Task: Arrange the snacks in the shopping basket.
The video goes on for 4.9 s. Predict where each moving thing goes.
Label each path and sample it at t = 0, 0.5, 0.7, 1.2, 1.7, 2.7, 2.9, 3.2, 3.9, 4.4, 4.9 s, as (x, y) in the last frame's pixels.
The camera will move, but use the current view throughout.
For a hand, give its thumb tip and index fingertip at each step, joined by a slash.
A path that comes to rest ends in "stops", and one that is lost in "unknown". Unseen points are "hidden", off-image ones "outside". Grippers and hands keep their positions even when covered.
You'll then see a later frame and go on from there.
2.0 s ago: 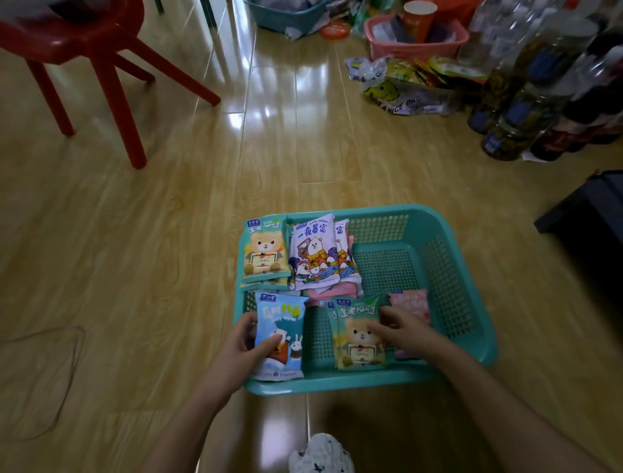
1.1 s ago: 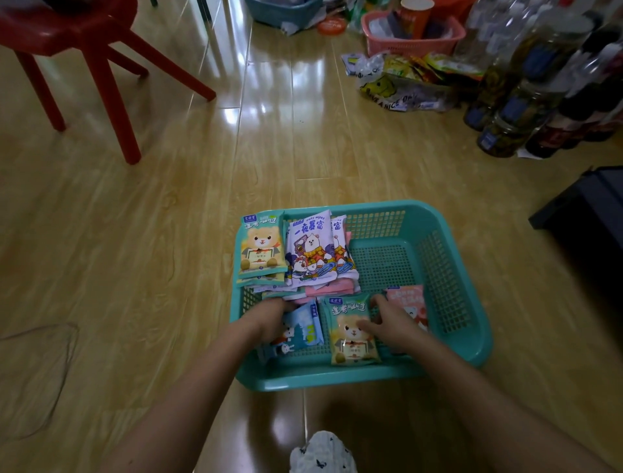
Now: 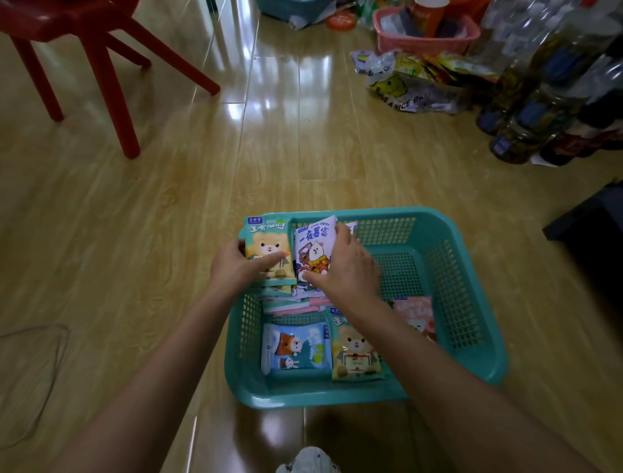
green bear snack packet: (270, 251) (269, 253) (268, 251) (256, 246) (325, 359) (356, 342) stops
purple polar bear snack packet: (315, 254) (385, 228) (404, 264) (382, 273) (380, 272) (390, 255) (390, 255) (390, 255) hidden hidden hidden
purple polar bear snack packet: (342, 258) (342, 258) (342, 258) (342, 258) (342, 258) (334, 257) (333, 258) (334, 257) (385, 282) (389, 273) (381, 270)
green bear snack packet: hidden hidden hidden (274, 253) (274, 253) (271, 258) (278, 259) (279, 258) (251, 279) (285, 312) (311, 329)
left hand: (284, 254)/(264, 251) (284, 255)/(257, 253) (282, 256)/(268, 253) (270, 256)/(262, 250) (316, 363)/(322, 350) (286, 255)/(253, 251) (295, 259)/(258, 252) (293, 260)/(262, 246) (265, 277)/(261, 268) (299, 311)/(291, 297) (300, 327)/(313, 314)
right hand: (304, 268)/(339, 224) (385, 229)/(389, 221) (405, 262)/(406, 259) (392, 278)/(403, 268) (391, 269)/(390, 259) (325, 259)/(353, 249) (327, 256)/(355, 256) (331, 253)/(353, 265) (388, 281)/(382, 273) (399, 274)/(403, 266) (388, 266)/(408, 264)

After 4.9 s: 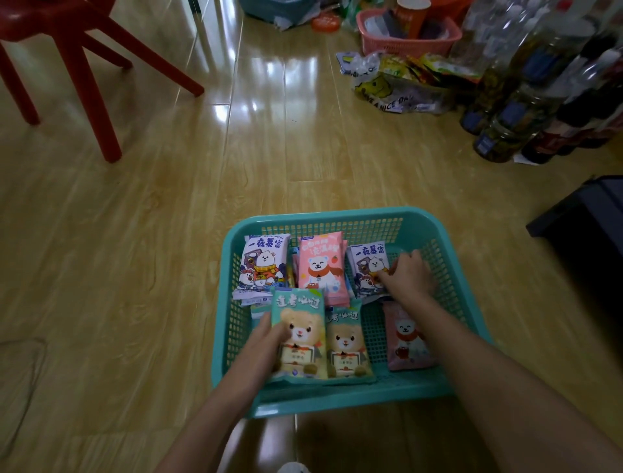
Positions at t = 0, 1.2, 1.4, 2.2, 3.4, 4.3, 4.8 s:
green bear snack packet: (299, 334) (354, 345) stops
purple polar bear snack packet: (263, 265) (268, 264) (271, 264) (273, 297) (380, 263) (375, 264) (375, 264)
pink polar bear snack packet: (322, 268) (319, 267) (317, 267) (423, 317) (409, 330) stops
pink polar bear snack packet: hidden hidden hidden (323, 271) (323, 271) (315, 269) (410, 298)
blue bear-and-rabbit snack packet: hidden hidden hidden (271, 256) (271, 256) (272, 270) (272, 297)
left hand: (288, 332)/(301, 318) (273, 259)/(249, 255) (282, 258)/(251, 253) (290, 300)/(284, 294) (375, 262)/(362, 251) (296, 285)/(255, 258) (281, 290)/(273, 280)
right hand: (377, 267)/(396, 264) (307, 274)/(343, 255) (309, 274)/(341, 261) (423, 318)/(429, 316) (423, 268)/(424, 264) (309, 280)/(331, 273) (409, 293)/(415, 289)

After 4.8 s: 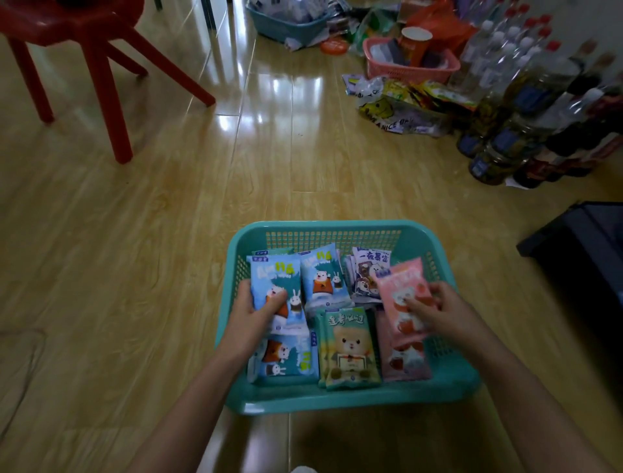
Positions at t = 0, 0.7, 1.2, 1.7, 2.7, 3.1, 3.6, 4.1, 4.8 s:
pink polar bear snack packet: (407, 301) (407, 342) (402, 332) stops
blue bear-and-rabbit snack packet: (278, 295) (273, 324) (286, 357) (280, 355) (280, 355) hidden hidden hidden hidden
green bear snack packet: (273, 252) (273, 252) (273, 252) (279, 274) (259, 260) (236, 271) (249, 273) (291, 302) (354, 341)
blue bear-and-rabbit snack packet: (324, 278) (324, 278) (324, 278) (319, 275) (319, 292) (271, 353) (270, 358) (297, 354) (297, 354)
left hand: (284, 291)/(277, 282) (276, 324)/(272, 307) (276, 336)/(285, 327) (292, 283)/(264, 273) (274, 267)/(266, 262) (254, 274)/(245, 266) (265, 275)/(257, 269) (295, 300)/(294, 296) (337, 304)/(312, 320)
right hand: (405, 300)/(411, 296) (406, 321)/(423, 311) (379, 289)/(381, 283) (315, 282)/(341, 262) (332, 295)/(326, 296) (280, 365)/(280, 375) (290, 362)/(266, 316) (341, 318)/(329, 303) (374, 283)/(367, 273)

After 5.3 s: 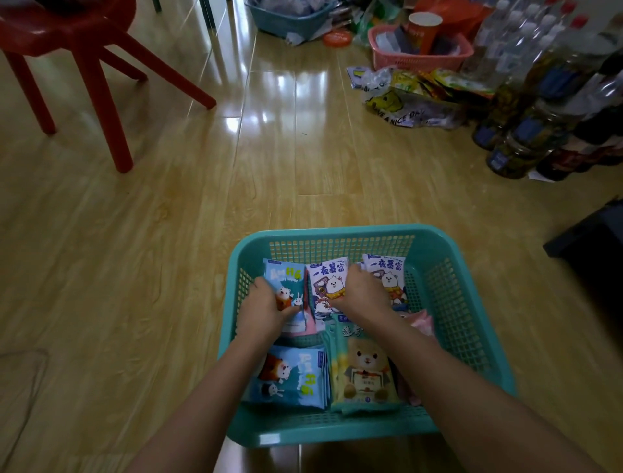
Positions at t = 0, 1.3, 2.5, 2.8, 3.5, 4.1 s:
blue bear-and-rabbit snack packet: (285, 294) (290, 361) (295, 377) stops
purple polar bear snack packet: (329, 289) (394, 289) (398, 285) stops
pink polar bear snack packet: hidden (288, 298) (292, 298) (272, 271) (389, 351) (428, 360)
pink polar bear snack packet: hidden (336, 295) (321, 285) (368, 255) (438, 367) hidden
left hand: (301, 305)/(272, 292) (288, 352)/(297, 338) (297, 298)/(280, 298) (269, 271)/(272, 267) (381, 355)/(378, 347) (434, 352)/(397, 354)
right hand: (328, 297)/(352, 261) (395, 276)/(397, 272) (323, 278)/(338, 261) (366, 241)/(369, 240) (423, 340)/(444, 332) (427, 293)/(427, 294)

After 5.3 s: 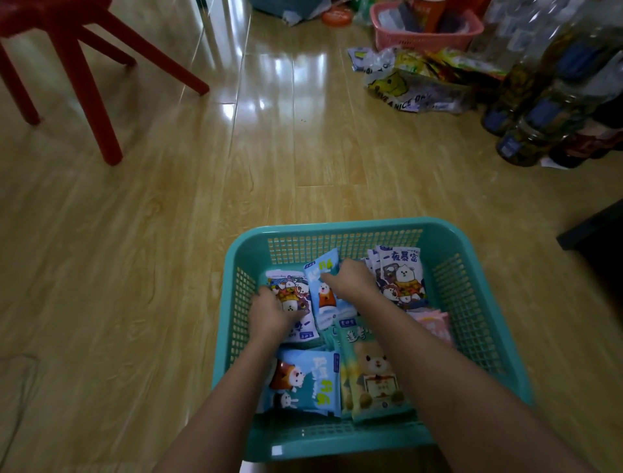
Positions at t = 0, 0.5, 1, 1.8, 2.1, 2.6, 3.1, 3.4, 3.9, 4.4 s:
teal plastic shopping basket: (368, 335) (368, 335) (368, 335) (368, 335) (368, 335) (368, 335) (368, 335) (364, 338) (485, 198) hidden
green bear snack packet: (376, 370) (376, 370) (376, 370) (376, 370) (376, 370) (376, 370) (376, 370) (380, 373) (589, 265) hidden
pink polar bear snack packet: (433, 327) (433, 327) (433, 327) (433, 327) (433, 327) (433, 327) (433, 327) (435, 364) outside hidden
purple polar bear snack packet: (293, 305) (251, 272) (234, 313) (302, 296) (394, 283) (414, 271) (410, 275) (408, 273) (562, 123) hidden
blue bear-and-rabbit snack packet: (324, 289) (347, 274) (299, 371) (288, 384) (288, 384) (288, 384) (288, 384) (285, 380) (266, 298) hidden
left hand: (306, 310)/(272, 296) (265, 271)/(248, 259) (245, 302)/(238, 291) (293, 289)/(282, 273) (398, 262)/(391, 252) (325, 252)/(321, 245) (247, 338)/(253, 333) (244, 363)/(254, 343) (174, 240)/(206, 207) unknown
right hand: (319, 274)/(336, 279) (347, 256)/(363, 239) (306, 386)/(328, 376) (375, 340)/(383, 345) (434, 285)/(438, 250) (416, 267)/(416, 277) (463, 287)/(480, 273) (484, 352)/(476, 320) outside unknown

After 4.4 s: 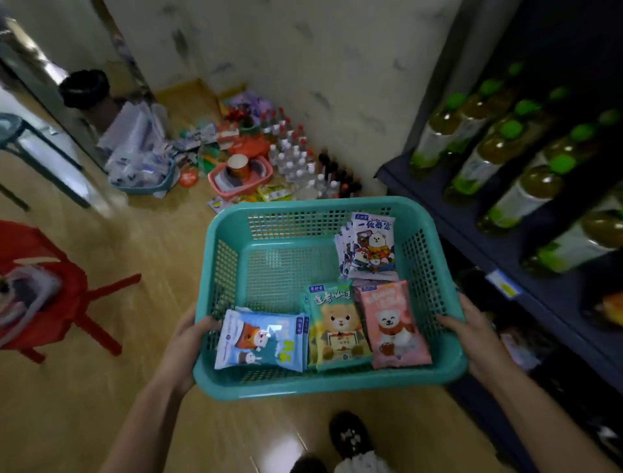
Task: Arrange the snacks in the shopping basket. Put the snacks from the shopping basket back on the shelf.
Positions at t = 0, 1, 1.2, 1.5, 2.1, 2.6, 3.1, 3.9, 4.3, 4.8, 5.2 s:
teal plastic shopping basket: (328, 295) hidden hidden hidden hidden hidden outside outside outside stops
green bear snack packet: (339, 326) hidden hidden hidden hidden hidden outside outside outside stops
blue bear-and-rabbit snack packet: (267, 387) (267, 387) (267, 387) (267, 387) (267, 387) (267, 387) (267, 387) (267, 387) (267, 387) (267, 387) outside
pink polar bear snack packet: (393, 325) hidden hidden hidden hidden hidden hidden outside outside stops
purple polar bear snack packet: (373, 246) hidden hidden hidden hidden hidden hidden outside outside stops
blue bear-and-rabbit snack packet: (260, 340) outside hidden hidden hidden hidden outside outside outside outside outside
left hand: (220, 327)/(231, 304) outside unknown

